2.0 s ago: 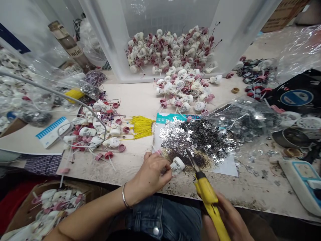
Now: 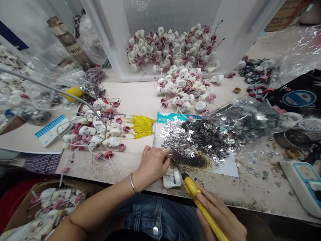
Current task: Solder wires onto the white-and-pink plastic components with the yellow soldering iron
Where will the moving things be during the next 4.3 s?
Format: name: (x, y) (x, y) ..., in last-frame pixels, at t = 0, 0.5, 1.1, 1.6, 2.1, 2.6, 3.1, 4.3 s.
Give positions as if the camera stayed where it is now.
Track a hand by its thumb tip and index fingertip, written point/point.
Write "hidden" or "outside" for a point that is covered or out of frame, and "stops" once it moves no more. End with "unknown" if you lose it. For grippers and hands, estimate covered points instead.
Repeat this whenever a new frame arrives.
yellow soldering iron: (197, 197) (202, 188) (199, 154) (201, 151) (198, 167) (222, 184) (207, 194) hidden
short yellow wire: hidden hidden hidden hidden (149, 126) (199, 152) (169, 157) (169, 159)
left hand: (168, 158)/(166, 163) (168, 158)/(166, 162) (172, 167)/(169, 166) (146, 132)/(146, 134) (150, 131)/(152, 132) (197, 158)/(191, 160) (167, 157)/(169, 160) (167, 160)/(167, 160)
right hand: (203, 209)/(197, 197) (197, 199)/(198, 194) (197, 163)/(189, 157) (200, 161)/(190, 154) (195, 175)/(190, 171) (211, 182)/(213, 190) (204, 203)/(211, 195) unknown

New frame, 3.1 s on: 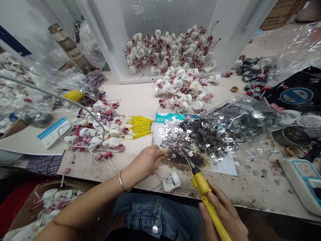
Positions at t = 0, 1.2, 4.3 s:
yellow soldering iron: (204, 191) hidden (196, 183)
white-and-pink plastic component: (172, 181) (172, 181) (172, 170)
left hand: (165, 157)/(167, 159) (165, 160)/(165, 160) (164, 176)/(166, 184)

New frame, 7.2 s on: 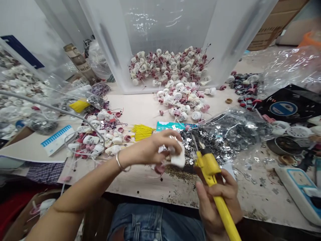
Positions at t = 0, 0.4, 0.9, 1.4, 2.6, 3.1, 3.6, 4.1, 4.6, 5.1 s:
yellow soldering iron: (212, 177) (193, 175) (186, 178) (189, 185) hidden hidden (210, 210) (189, 179) (185, 189) (188, 191)
white-and-pink plastic component: (177, 154) (176, 179) (174, 178) (173, 178) (175, 173) (175, 174) (176, 174) (173, 176) (167, 180) (166, 178)
left hand: (167, 152)/(177, 156) (169, 170)/(170, 179) (144, 185)/(146, 178) (154, 198)/(154, 202) (170, 179)/(170, 186) (172, 179)/(172, 185) (172, 178)/(172, 183) (165, 173)/(167, 176) (159, 163)/(162, 162) (160, 157)/(161, 160)
right hand: (195, 182)/(205, 195) (184, 177)/(191, 185) (183, 182)/(179, 183) (177, 190)/(184, 198) unknown

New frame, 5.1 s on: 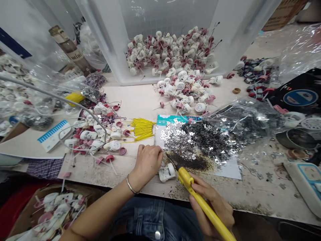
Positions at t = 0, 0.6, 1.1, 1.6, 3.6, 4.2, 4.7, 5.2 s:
yellow soldering iron: (191, 187) (186, 185) (188, 183) (188, 177) (202, 204) (201, 194) (199, 186) (189, 171)
white-and-pink plastic component: (167, 173) (165, 173) (166, 173) (173, 183) (172, 185) (172, 185) (172, 185) (173, 189)
short yellow wire: hidden hidden hidden hidden (173, 161) (173, 161) (170, 161) (180, 172)
left hand: (161, 152)/(161, 154) (159, 153)/(160, 155) (159, 152)/(160, 155) (165, 163)/(165, 167) (170, 162)/(170, 169) (171, 163)/(171, 169) (165, 159)/(165, 158) (183, 173)/(183, 175)
right hand: (194, 197)/(192, 185) (190, 194)/(187, 182) (190, 192)/(190, 180) (182, 177)/(183, 182) (207, 220)/(205, 208) unknown

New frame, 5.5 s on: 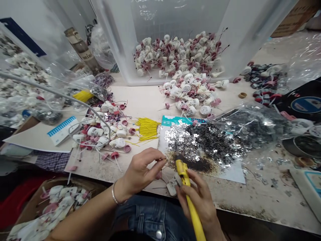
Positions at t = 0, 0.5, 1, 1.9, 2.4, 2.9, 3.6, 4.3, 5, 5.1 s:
yellow soldering iron: (186, 184) (190, 173) (178, 180) hidden hidden (190, 187) (183, 172) (201, 180) (205, 185) (207, 184)
white-and-pink plastic component: (173, 186) (175, 170) (171, 174) (171, 171) (171, 170) (171, 170) hidden hidden hidden hidden
white-and-pink plastic component: hidden hidden hidden hidden hidden hidden hidden (178, 93) (187, 104) (182, 97)
left hand: (164, 161)/(166, 161) (171, 178)/(171, 181) (168, 177)/(171, 179) (164, 176)/(166, 180) stops
right hand: (182, 188)/(181, 189) (180, 173)/(184, 177) (177, 183)/(175, 191) unknown

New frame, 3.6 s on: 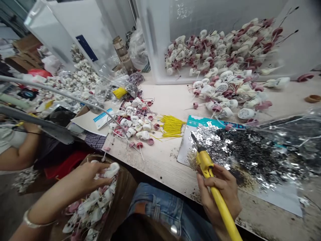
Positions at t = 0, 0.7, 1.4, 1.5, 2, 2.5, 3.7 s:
yellow soldering iron: (210, 175) (231, 189) (237, 197) (241, 196) (250, 201) (219, 180) (208, 191)
white-and-pink plastic component: hidden (212, 91) (222, 104) (218, 96) (206, 69) (197, 180) (206, 173)
right hand: (199, 176)/(203, 184) (222, 194)/(223, 207) (227, 201)/(227, 213) (230, 201)/(231, 213) (236, 204)/(241, 220) (211, 181)/(217, 191) (200, 191)/(205, 203)

